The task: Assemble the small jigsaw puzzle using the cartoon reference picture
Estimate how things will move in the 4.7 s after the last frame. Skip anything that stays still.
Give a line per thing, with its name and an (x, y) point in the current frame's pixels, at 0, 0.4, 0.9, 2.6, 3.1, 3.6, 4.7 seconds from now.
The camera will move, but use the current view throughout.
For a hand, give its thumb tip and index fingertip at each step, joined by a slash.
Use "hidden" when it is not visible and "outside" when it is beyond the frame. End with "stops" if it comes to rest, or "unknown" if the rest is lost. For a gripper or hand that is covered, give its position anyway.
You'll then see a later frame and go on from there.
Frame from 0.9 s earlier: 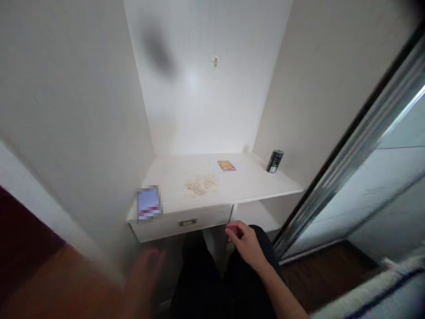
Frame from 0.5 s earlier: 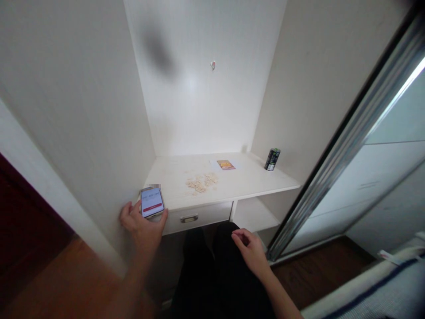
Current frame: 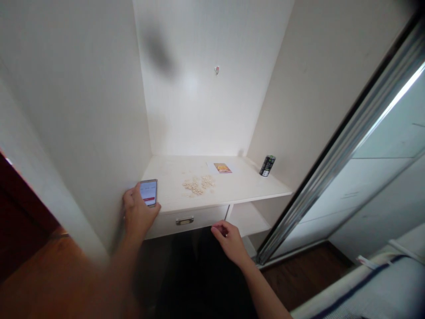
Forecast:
cartoon reference picture: (222, 167) (222, 167) (222, 167) (223, 170) (222, 165) (220, 159) (201, 157)
left hand: (157, 201)/(138, 183) (159, 195)/(154, 185) (186, 189)/(187, 189) (196, 173)/(195, 172) (198, 174)/(197, 175) (200, 174)/(200, 174) (194, 163)/(191, 162)
right hand: (213, 228)/(211, 230) (214, 196)/(214, 197) (207, 165)/(206, 164) (224, 169)/(233, 167) unknown

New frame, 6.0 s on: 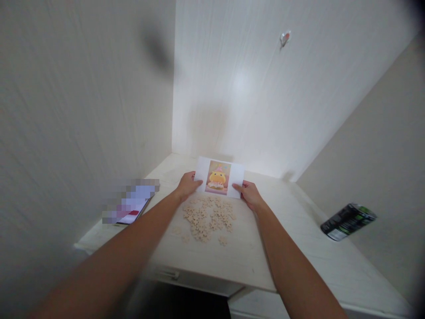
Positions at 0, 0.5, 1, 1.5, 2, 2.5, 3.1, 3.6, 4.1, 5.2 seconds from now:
left hand: (203, 183)/(203, 178) (203, 185)/(205, 180) (205, 185)/(205, 179) (204, 186)/(204, 179) (203, 186)/(204, 179) (201, 185)/(204, 177) (199, 186)/(203, 177) (198, 187)/(203, 178) (199, 185)/(199, 173) (200, 179)/(198, 170)
right hand: (232, 186)/(232, 183) (234, 186)/(233, 183) (234, 185)/(233, 183) (240, 187)/(241, 185) stops

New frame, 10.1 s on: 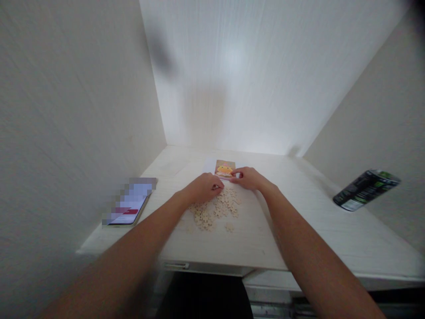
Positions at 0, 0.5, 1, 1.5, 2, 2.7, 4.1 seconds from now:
cartoon reference picture: (225, 169) (233, 169) stops
left hand: (221, 190)/(219, 195) (217, 190)/(221, 190) (218, 188)/(221, 186) (215, 184)/(218, 182) (214, 183)/(217, 182) (215, 183)/(217, 183) (207, 180)/(208, 176)
right hand: (231, 180)/(231, 176) (241, 179)/(240, 174) (230, 192)/(226, 188) (230, 192)/(226, 187) (228, 183)/(223, 183) (234, 191)/(232, 188) (237, 188)/(233, 188)

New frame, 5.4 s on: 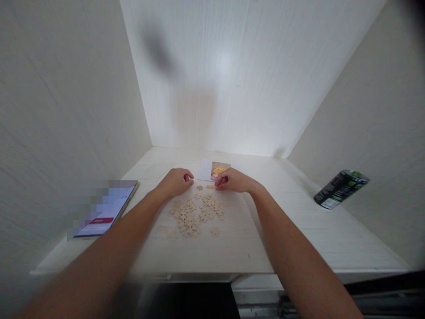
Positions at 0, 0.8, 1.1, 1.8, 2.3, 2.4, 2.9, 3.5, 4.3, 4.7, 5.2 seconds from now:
left hand: (193, 182)/(193, 180) (189, 191)/(190, 190) (188, 190)/(190, 190) (188, 186)/(189, 188) (186, 192)/(185, 188) (185, 194)/(184, 190) (183, 191)/(184, 188) (183, 191)/(184, 189) (178, 199)/(179, 196) stops
right hand: (220, 190)/(217, 189) (225, 194)/(225, 192) (226, 195)/(225, 193) (230, 195)/(229, 193) (221, 195)/(220, 193) (214, 195)/(212, 192) (212, 197)/(209, 197) (214, 193)/(213, 194) (210, 196)/(206, 198) (210, 198)/(206, 198) (208, 194)/(207, 197)

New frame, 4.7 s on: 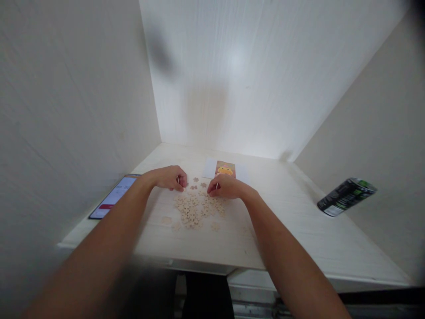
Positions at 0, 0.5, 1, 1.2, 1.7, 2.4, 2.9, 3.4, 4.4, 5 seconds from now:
left hand: (183, 192)/(183, 190) (180, 193)/(183, 191) (182, 189)/(185, 187) (190, 187)/(192, 184) (200, 197)/(203, 194) (201, 189)/(197, 192) (204, 194)/(205, 193) (208, 201)/(209, 199) (203, 200)/(207, 198) (205, 211)/(205, 205)
right hand: (212, 195)/(209, 194) (210, 191)/(209, 194) (206, 195)/(207, 194) (207, 194)/(206, 192) (209, 192)/(207, 192) (216, 200)/(215, 199) (216, 198)/(216, 197) (219, 193)/(216, 194) (216, 204)/(216, 201) (224, 195)/(225, 193)

